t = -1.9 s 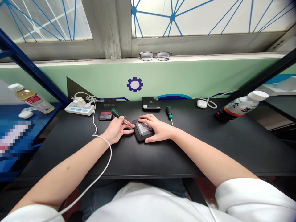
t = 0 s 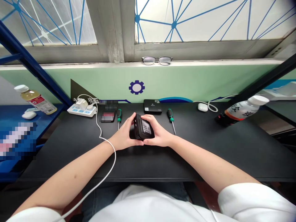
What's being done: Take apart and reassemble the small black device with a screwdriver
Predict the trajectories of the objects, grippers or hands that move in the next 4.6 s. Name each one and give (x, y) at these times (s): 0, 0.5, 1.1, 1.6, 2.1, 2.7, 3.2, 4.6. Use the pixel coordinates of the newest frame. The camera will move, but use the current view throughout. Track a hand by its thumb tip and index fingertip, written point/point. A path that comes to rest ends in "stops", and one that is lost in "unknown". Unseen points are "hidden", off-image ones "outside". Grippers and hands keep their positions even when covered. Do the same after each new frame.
black plastic device shell: (138, 129) (139, 132) (139, 132) (141, 132) (144, 131) (141, 124) (141, 124) (138, 126)
black device cover with metal plate: (145, 128) (141, 131) (142, 131) (158, 131) (154, 163) (148, 151) (144, 146) (144, 145)
green circuit board: hidden hidden hidden (141, 132) (144, 131) (141, 124) stops
green and black screwdriver: (119, 117) (119, 117) (119, 117) (119, 117) (119, 117) (119, 117) (123, 111) (125, 114)
left hand: (142, 144)/(138, 115) (143, 148)/(142, 116) (141, 147)/(141, 117) (137, 144)/(137, 120) (140, 141)/(139, 123) (135, 134)/(131, 114) (123, 125)/(129, 114) (128, 130)/(130, 111)
right hand: (143, 144)/(140, 117) (141, 150)/(139, 124) (143, 148)/(142, 122) (161, 144)/(154, 117) (165, 181)/(157, 155) (155, 166)/(150, 144) (151, 162)/(146, 139) (134, 123)/(133, 124)

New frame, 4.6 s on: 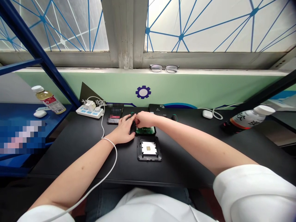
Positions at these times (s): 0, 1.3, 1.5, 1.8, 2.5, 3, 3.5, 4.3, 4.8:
black plastic device shell: (146, 129) (148, 126) (149, 125) (144, 122) stops
green circuit board: (146, 129) (164, 128) (172, 125) (169, 126) (172, 128) stops
green and black screwdriver: (175, 118) (175, 118) (175, 118) (175, 118) (177, 118) (156, 128) (152, 126) (155, 127) (152, 127)
left hand: (133, 133)/(136, 115) (142, 131)/(142, 125) (138, 134)/(138, 128) (138, 133)/(138, 127) (141, 157)/(142, 144) (143, 155)/(142, 143) stops
right hand: (139, 126)/(138, 127) (164, 122)/(166, 116) (173, 120)/(174, 114) (170, 123)/(170, 121) (174, 119)/(176, 114) (152, 123)/(148, 110) (149, 127)/(145, 116) (148, 129)/(146, 119) (147, 130)/(145, 120)

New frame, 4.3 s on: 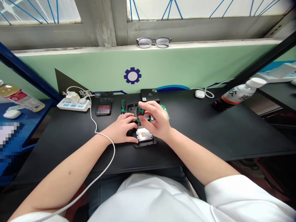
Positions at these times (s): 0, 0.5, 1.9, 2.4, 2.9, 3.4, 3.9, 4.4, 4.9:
left hand: (137, 142)/(138, 130) (137, 142)/(138, 130) (137, 142)/(137, 131) (138, 142)/(139, 130) (137, 142)/(137, 131) (138, 139)/(137, 130) (137, 136)/(137, 131) (137, 134)/(138, 130) (134, 129)/(138, 130)
right hand: (140, 116)/(136, 105) (138, 117)/(134, 106) (143, 116)/(138, 109) (139, 121)/(141, 111) (146, 112)/(140, 109) (143, 118)/(141, 111) (149, 115)/(138, 116) (144, 118)/(136, 109) (142, 122)/(142, 114)

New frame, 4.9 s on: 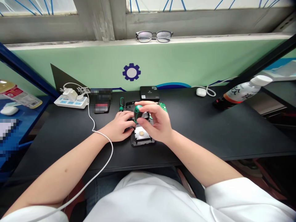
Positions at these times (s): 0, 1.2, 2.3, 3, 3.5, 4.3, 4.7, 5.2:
green and black screwdriver: (137, 114) (140, 116) (145, 115) (146, 115) (143, 119) (142, 121) stops
left hand: (132, 127)/(136, 128) (133, 129)/(136, 130) (132, 128)/(137, 130) (123, 113)/(124, 113) (129, 128)/(136, 121) (134, 137)/(137, 133) (135, 138)/(139, 132) (135, 138)/(141, 132)
right hand: (139, 121)/(139, 112) (149, 115)/(137, 112) (138, 120)/(141, 108) (144, 119)/(146, 103) (140, 123)/(141, 110) (138, 125)/(139, 111) (137, 128)/(137, 114) (137, 128)/(138, 114)

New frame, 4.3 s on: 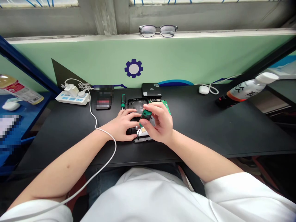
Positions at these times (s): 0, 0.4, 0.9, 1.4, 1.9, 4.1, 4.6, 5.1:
green and black screwdriver: (145, 117) (144, 119) (145, 118) (145, 118) (145, 117) (141, 121) (141, 122) (145, 120)
right hand: (141, 121)/(142, 107) (140, 124)/(141, 110) (140, 124)/(142, 110) (140, 125)/(142, 109) (135, 125)/(141, 108) (150, 116)/(139, 118) (146, 121)/(135, 115) (138, 129)/(145, 114)

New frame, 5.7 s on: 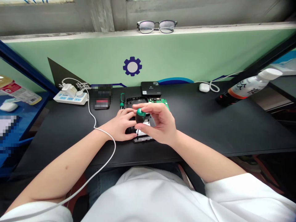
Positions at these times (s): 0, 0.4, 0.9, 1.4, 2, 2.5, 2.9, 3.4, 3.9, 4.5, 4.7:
green and black screwdriver: (140, 117) (148, 112) (160, 100) (167, 102) (159, 108) (159, 108) (159, 107) (154, 111) (162, 111) stops
left hand: (135, 134)/(140, 128) (136, 133)/(139, 128) (127, 113)/(128, 114) (127, 112)/(131, 108) (137, 133)/(138, 125) stops
right hand: (137, 127)/(141, 114) (142, 118)/(151, 105) (150, 106)/(163, 93) (158, 104)/(171, 93) (151, 111)/(162, 99) (149, 114)/(161, 101) (148, 113)/(162, 100) (160, 109)/(152, 103) (158, 114)/(162, 103) (156, 118)/(165, 106) (159, 113)/(162, 102)

